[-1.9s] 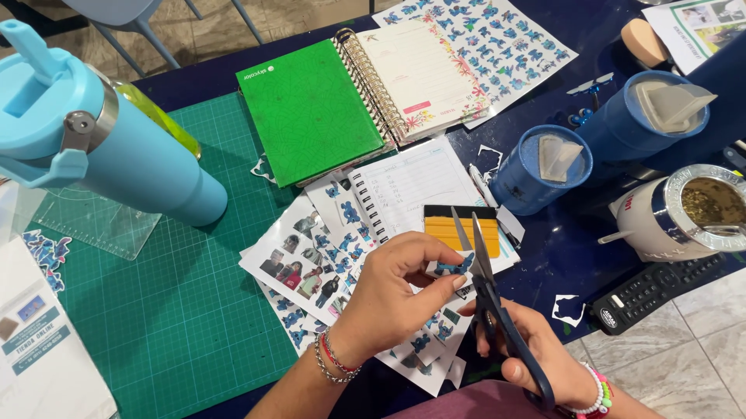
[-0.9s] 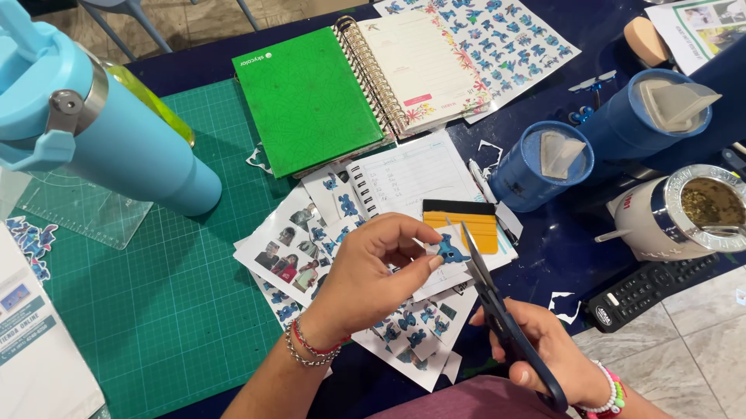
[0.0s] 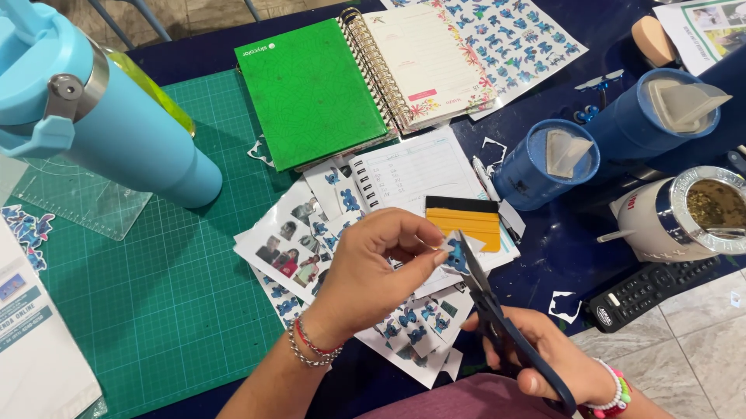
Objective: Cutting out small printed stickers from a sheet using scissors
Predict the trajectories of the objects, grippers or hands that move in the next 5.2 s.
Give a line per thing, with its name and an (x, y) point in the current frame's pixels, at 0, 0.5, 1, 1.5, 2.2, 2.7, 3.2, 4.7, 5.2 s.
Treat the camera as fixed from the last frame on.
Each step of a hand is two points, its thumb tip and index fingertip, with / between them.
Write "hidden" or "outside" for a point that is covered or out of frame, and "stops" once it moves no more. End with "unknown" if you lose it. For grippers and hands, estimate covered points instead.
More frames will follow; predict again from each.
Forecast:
dark blue-handled scissors: (492, 311) (492, 307) (492, 304) (493, 303) (495, 300) (499, 300) (500, 300) (520, 309) (523, 312)
small blue cartoon sticker: (459, 255) (459, 250) (464, 255) (463, 254) (471, 255) (480, 256) (486, 254) (460, 265) (462, 265)
left hand: (441, 254)/(438, 243) (444, 254)/(436, 238) (451, 262)/(444, 242) (449, 259)/(441, 238) (458, 263)/(461, 245) (468, 273)/(466, 253) (475, 272)/(468, 254) (442, 264)/(450, 254) (443, 259)/(457, 256)
right hand: (529, 376)/(464, 331) (518, 369)/(468, 330) (517, 368)/(461, 315) (515, 367)/(468, 324) (511, 369)/(470, 321) (506, 369)/(486, 328) (503, 368)/(485, 323) (549, 374)/(512, 343) (553, 374)/(514, 349)

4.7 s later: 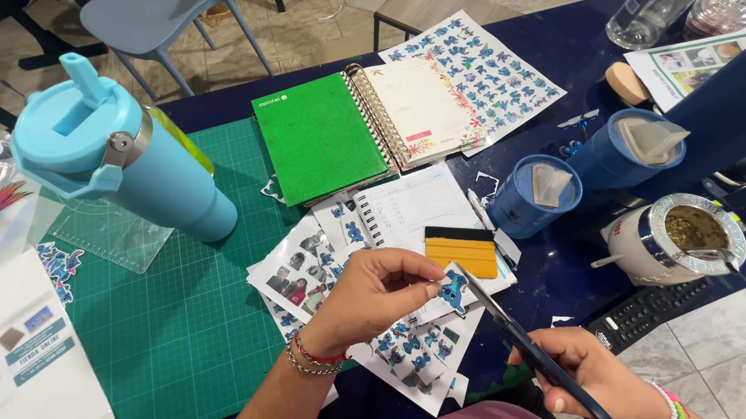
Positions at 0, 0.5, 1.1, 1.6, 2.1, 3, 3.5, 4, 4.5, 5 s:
dark blue-handled scissors: (515, 333) (519, 336) (512, 330) (500, 328) (500, 323) (504, 326) (504, 327) (500, 329) stops
small blue cartoon sticker: (453, 290) (455, 289) (455, 278) (461, 290) (465, 288) (456, 269) (450, 269) (452, 281) (447, 283) (451, 276)
left hand: (437, 289)/(444, 279) (437, 284)/(450, 281) (450, 280)/(440, 265) (457, 287)/(451, 280) (463, 287)/(453, 278) (457, 279)/(443, 253) (451, 277)/(438, 253) (451, 290)/(435, 251) (448, 294)/(432, 240) (456, 298)/(437, 239)
right hand: (544, 395)/(511, 367) (549, 395)/(513, 374) (540, 397)/(504, 366) (528, 387)/(483, 347) (523, 384)/(485, 350) (523, 391)/(490, 352) (526, 392)/(488, 353) (523, 391)/(483, 353) (525, 395)/(486, 365) (526, 398)/(489, 367)

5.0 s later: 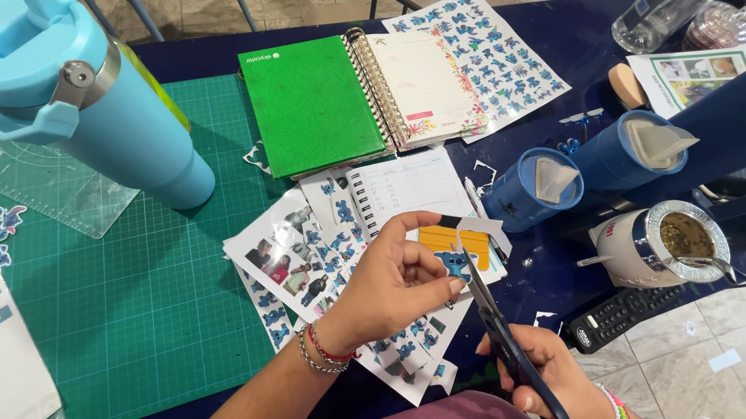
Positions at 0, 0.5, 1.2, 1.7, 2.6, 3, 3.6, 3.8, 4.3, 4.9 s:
dark blue-handled scissors: (495, 325) (497, 328) (493, 328) (492, 327) (488, 323) (487, 317) (490, 313) (491, 313) (489, 313) (483, 313)
small blue cartoon sticker: (455, 265) (467, 265) (473, 272) (471, 272) (460, 274) (466, 263) (476, 255) (474, 255) (472, 257) (469, 276)
left hand: (459, 288)/(441, 225) (452, 282)/(438, 221) (457, 285)/(442, 225) (458, 283)/(441, 225) (452, 263)/(440, 226) (453, 261)/(450, 235) (460, 265)/(457, 254) (458, 264)/(456, 252) (454, 260)/(453, 250) (460, 271)/(461, 264)
right hand: (523, 393)/(478, 357) (528, 399)/(485, 362) (532, 398)/(470, 355) (528, 394)/(476, 357) (517, 389)/(468, 349) (510, 383)/(465, 342) (500, 378)/(468, 334) (498, 375)/(475, 339) (497, 378)/(465, 335) (496, 376)/(455, 326)

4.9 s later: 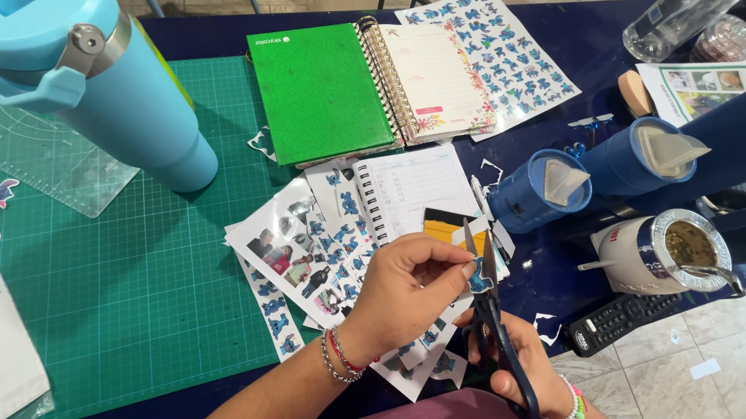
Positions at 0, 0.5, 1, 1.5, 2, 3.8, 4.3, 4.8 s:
dark blue-handled scissors: (488, 313) (488, 313) (486, 314) (486, 316) (494, 316) hidden (474, 272) (498, 304)
small blue cartoon sticker: (479, 276) (480, 276) (487, 277) (489, 276) (485, 277) outside hidden hidden
left hand: (469, 270)/(472, 263) (472, 272)/(469, 265) (477, 275)/(471, 267) (478, 273)/(469, 272) (474, 272)/(471, 268) outside (15, 224)/(27, 222) (360, 310)/(361, 252)
right hand: (502, 377)/(458, 325) (500, 377)/(460, 325) (492, 377)/(461, 326) (484, 376)/(462, 333) (509, 380)/(468, 339) unknown

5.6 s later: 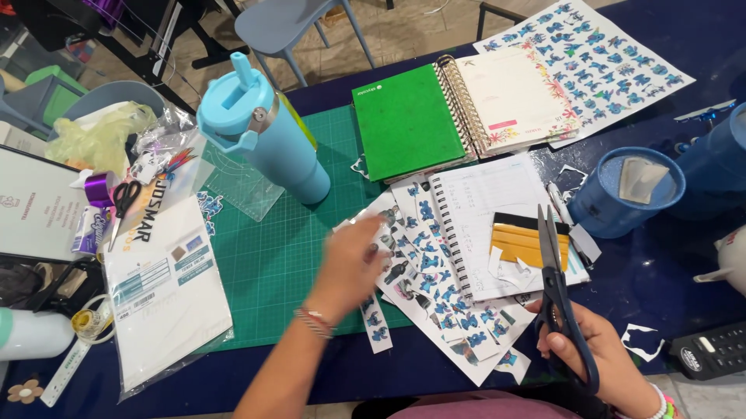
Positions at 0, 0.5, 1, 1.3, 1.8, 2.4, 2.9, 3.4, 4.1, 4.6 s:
dark blue-handled scissors: (555, 293) (512, 231) (476, 208) (449, 244) (438, 263) (418, 265) stops
small blue cartoon sticker: hidden hidden (408, 227) (364, 214) (368, 221) (377, 232) (374, 231) stops
left hand: (388, 255)/(389, 220) (420, 268)/(421, 252) (417, 243)/(418, 213) (362, 212)/(362, 204) (362, 221)/(354, 221) (376, 233)/(368, 227) (375, 233)/(364, 227) (378, 232)/(366, 228) (377, 232)/(369, 228) (371, 234)/(362, 225)
right hand: (547, 333)/(529, 312) (496, 279)/(484, 249) (462, 243)/(456, 220) (448, 257)/(431, 257) (435, 273)/(421, 276) (418, 312)/(409, 279) (414, 314)/(405, 278) (416, 315)/(408, 277) (414, 309)/(408, 284) (418, 309)/(412, 284)

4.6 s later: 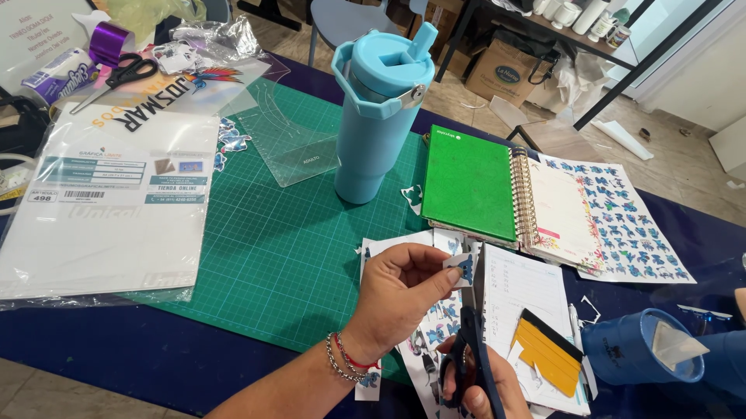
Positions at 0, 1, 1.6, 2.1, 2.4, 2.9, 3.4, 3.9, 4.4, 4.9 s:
small blue cartoon sticker: (460, 270) (463, 278) (466, 278) (463, 275) (466, 277) (465, 275) (474, 289) (469, 286) (471, 285) (464, 276)
left hand: (457, 276)/(450, 261) (459, 283)/(452, 266) (461, 284)/(451, 269) (456, 277)/(455, 259) (461, 283)/(454, 268) (459, 279)/(451, 265) (467, 293)/(462, 276) (461, 287)/(461, 268) (463, 290)/(463, 269) (451, 274)/(453, 261)

